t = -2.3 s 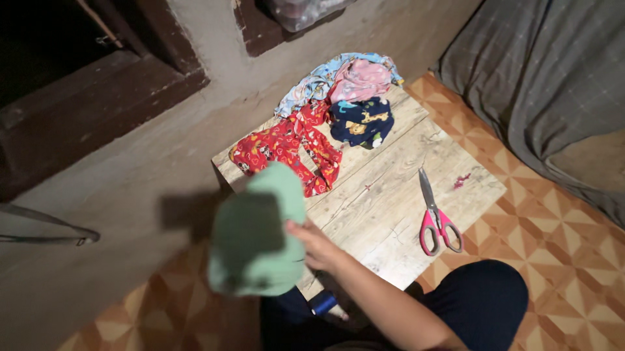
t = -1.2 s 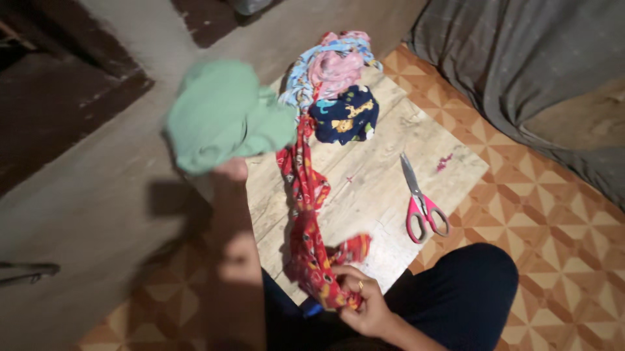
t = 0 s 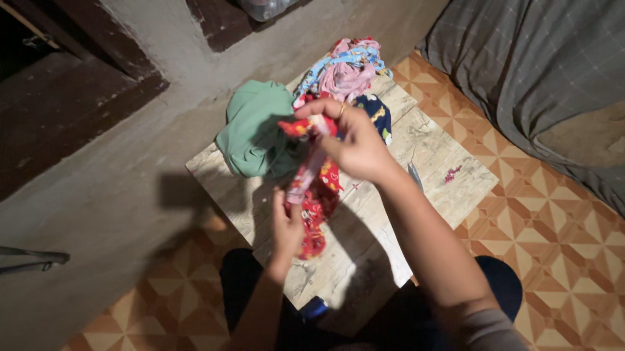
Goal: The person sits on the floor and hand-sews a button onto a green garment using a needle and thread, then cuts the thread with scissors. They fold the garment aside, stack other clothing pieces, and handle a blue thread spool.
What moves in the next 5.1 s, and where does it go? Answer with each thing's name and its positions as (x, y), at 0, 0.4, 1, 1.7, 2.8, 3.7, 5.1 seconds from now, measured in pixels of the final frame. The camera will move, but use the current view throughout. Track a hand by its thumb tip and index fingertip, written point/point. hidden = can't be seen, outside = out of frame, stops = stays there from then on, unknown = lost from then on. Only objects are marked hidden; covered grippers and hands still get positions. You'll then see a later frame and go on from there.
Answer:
red patterned garment: (314, 185) (310, 164) (313, 232) (289, 193) (270, 93) (256, 101) (256, 101)
navy animal-print garment with pale blue inside: (375, 115) (375, 115) (375, 115) (375, 115) (358, 107) (368, 108) (325, 229)
left hand: (297, 199)/(291, 190) (302, 232)/(311, 218) (327, 275)/(319, 235) (270, 182)/(273, 165) (267, 108)/(259, 75) (274, 155)/(262, 144) (318, 235)/(316, 224)
right hand: (328, 140)/(305, 116) (337, 116)/(328, 66) (367, 235)/(359, 240) (348, 190)/(349, 182) (354, 139)/(356, 117) (402, 106)/(386, 106) (344, 246)/(344, 217)

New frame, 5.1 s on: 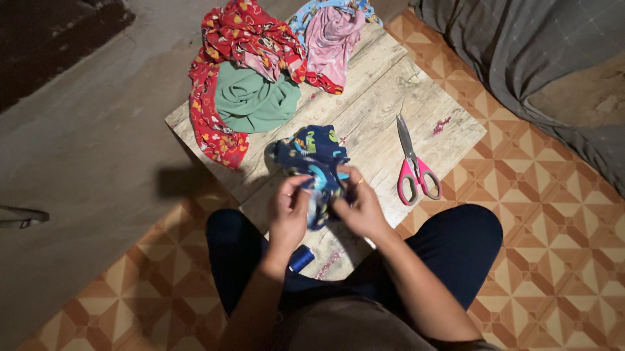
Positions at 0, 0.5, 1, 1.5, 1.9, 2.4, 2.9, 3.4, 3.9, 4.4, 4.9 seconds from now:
navy animal-print garment with pale blue inside: (314, 166) (313, 171) (314, 162) (319, 174) (309, 189) (307, 186) (311, 189) (310, 191) (271, 200) (318, 153) (328, 113)
left hand: (309, 188)/(308, 177) (299, 190)/(299, 183) (310, 200)/(312, 167) (322, 220)/(302, 197) (338, 240)/(340, 225) (326, 214)/(325, 195) (301, 197)/(287, 177) (304, 231)/(278, 215) (216, 171)/(223, 169) (282, 175)/(272, 169) (264, 179)/(266, 160)
right hand: (335, 200)/(336, 172) (338, 172)/(333, 161) (339, 195)/(326, 187) (308, 151)/(298, 135) (296, 168)/(281, 156) (302, 179)/(285, 169) (316, 170)/(297, 161) (315, 151)/(286, 141) (289, 195)/(279, 196) (329, 146)/(320, 133) (457, 78)/(443, 87)

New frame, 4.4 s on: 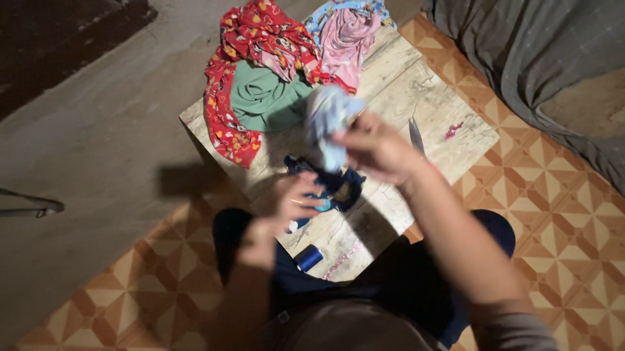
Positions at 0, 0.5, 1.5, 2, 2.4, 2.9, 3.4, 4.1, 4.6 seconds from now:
navy animal-print garment with pale blue inside: (328, 146) (339, 105) (309, 160) (314, 157) (331, 165) (335, 162) (337, 159) (334, 170) (294, 174)
left hand: (290, 170)/(279, 164) (272, 173)/(273, 155) (252, 180)/(244, 169) (276, 163)/(266, 174) (348, 228)/(330, 195) (317, 211)/(301, 179) (339, 227)/(336, 207) (307, 214)/(305, 192) (236, 175)/(236, 172)
right hand: (339, 138)/(330, 126) (469, 70)/(455, 79) (357, 136)/(357, 134) (341, 156)/(334, 149) (310, 161)/(306, 148) (316, 152)/(310, 139) (309, 151)/(301, 135) (305, 163)/(293, 146) (328, 199)/(318, 175)

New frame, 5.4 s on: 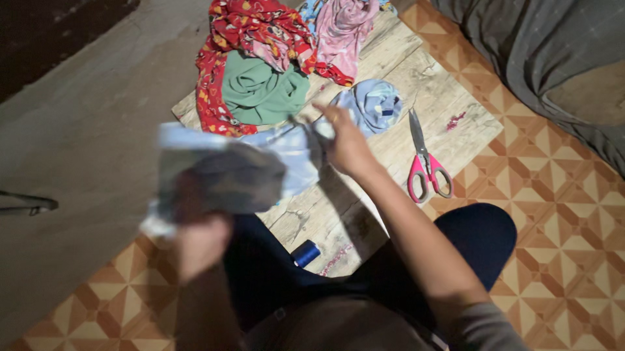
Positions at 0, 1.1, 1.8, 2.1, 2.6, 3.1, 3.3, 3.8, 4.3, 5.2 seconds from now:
navy animal-print garment with pale blue inside: (264, 164) (330, 148) (312, 165) (307, 184) (309, 187) (314, 191) (314, 187) (315, 189) stops
left hand: (178, 173)/(202, 159) (284, 161)/(276, 157) (223, 221)/(218, 216) (248, 231)/(235, 221) (318, 209)/(311, 206) (292, 196)/(294, 195) (290, 199)/(293, 195) (300, 222)/(287, 209) (373, 212)/(372, 204) (377, 194)/(376, 192)
right hand: (318, 139)/(314, 103) (382, 124)/(378, 110) (375, 153)/(373, 149) (358, 172)/(356, 161) (324, 229)/(328, 213) (371, 209)/(374, 202) (401, 201)/(405, 196) (397, 186)/(397, 182) (389, 189)/(387, 182) (412, 188)/(410, 192)

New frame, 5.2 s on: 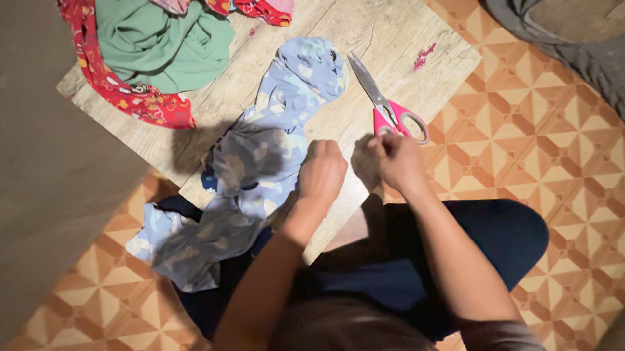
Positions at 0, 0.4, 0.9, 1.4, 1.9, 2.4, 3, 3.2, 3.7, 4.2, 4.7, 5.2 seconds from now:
sewing needle: hidden (349, 159) (347, 166) (351, 162) (356, 157) (367, 149) (363, 154) (366, 151) (381, 136) (349, 152) hidden hidden
left hand: (335, 155)/(333, 152) (344, 169)/(341, 165) (344, 168)/(342, 166) (346, 162)/(343, 163) (354, 166)/(351, 158) (350, 169)/(345, 159) (352, 164)/(349, 161) (350, 165)/(349, 162) (341, 158)/(343, 154) (347, 155)/(342, 146) (326, 160)/(324, 171) (239, 210)/(246, 199)
right hand: (373, 142)/(372, 146) (359, 145)/(355, 155) (356, 151)/(352, 151) (358, 147)/(352, 149) (364, 145)/(357, 142) (374, 137)/(368, 136) (372, 137)/(366, 140) (375, 135)/(371, 136) (385, 124)/(382, 133) (360, 153)/(360, 157) (357, 158)/(353, 158) (303, 226)/(293, 214)

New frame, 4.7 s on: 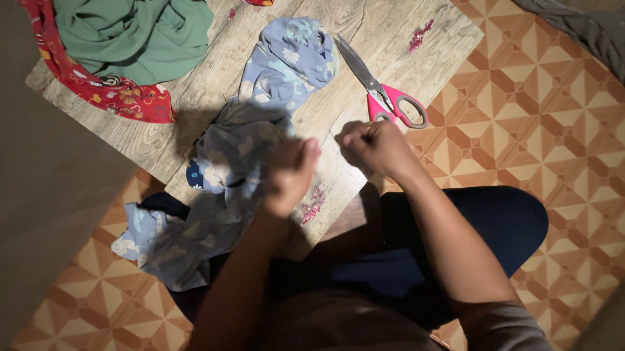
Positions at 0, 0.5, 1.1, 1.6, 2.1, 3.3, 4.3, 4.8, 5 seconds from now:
blue thread spool: (257, 236) (257, 236) (260, 226) (297, 210) (306, 208) (270, 196) stops
left hand: (316, 144)/(315, 156) (228, 199)/(234, 187) (270, 232)/(257, 211) (295, 220)/(287, 197) (291, 200)/(294, 194) (292, 204)/(294, 196) (272, 179)/(273, 174) (267, 176)/(266, 165) (271, 182)/(268, 171)
right hand: (349, 140)/(346, 140) (294, 213)/(283, 201) (291, 235)/(286, 216) (307, 219)/(304, 197) (311, 205)/(316, 207) (300, 195)/(294, 159) (300, 184)/(278, 157) (293, 175)/(291, 177) (295, 175)/(292, 177)

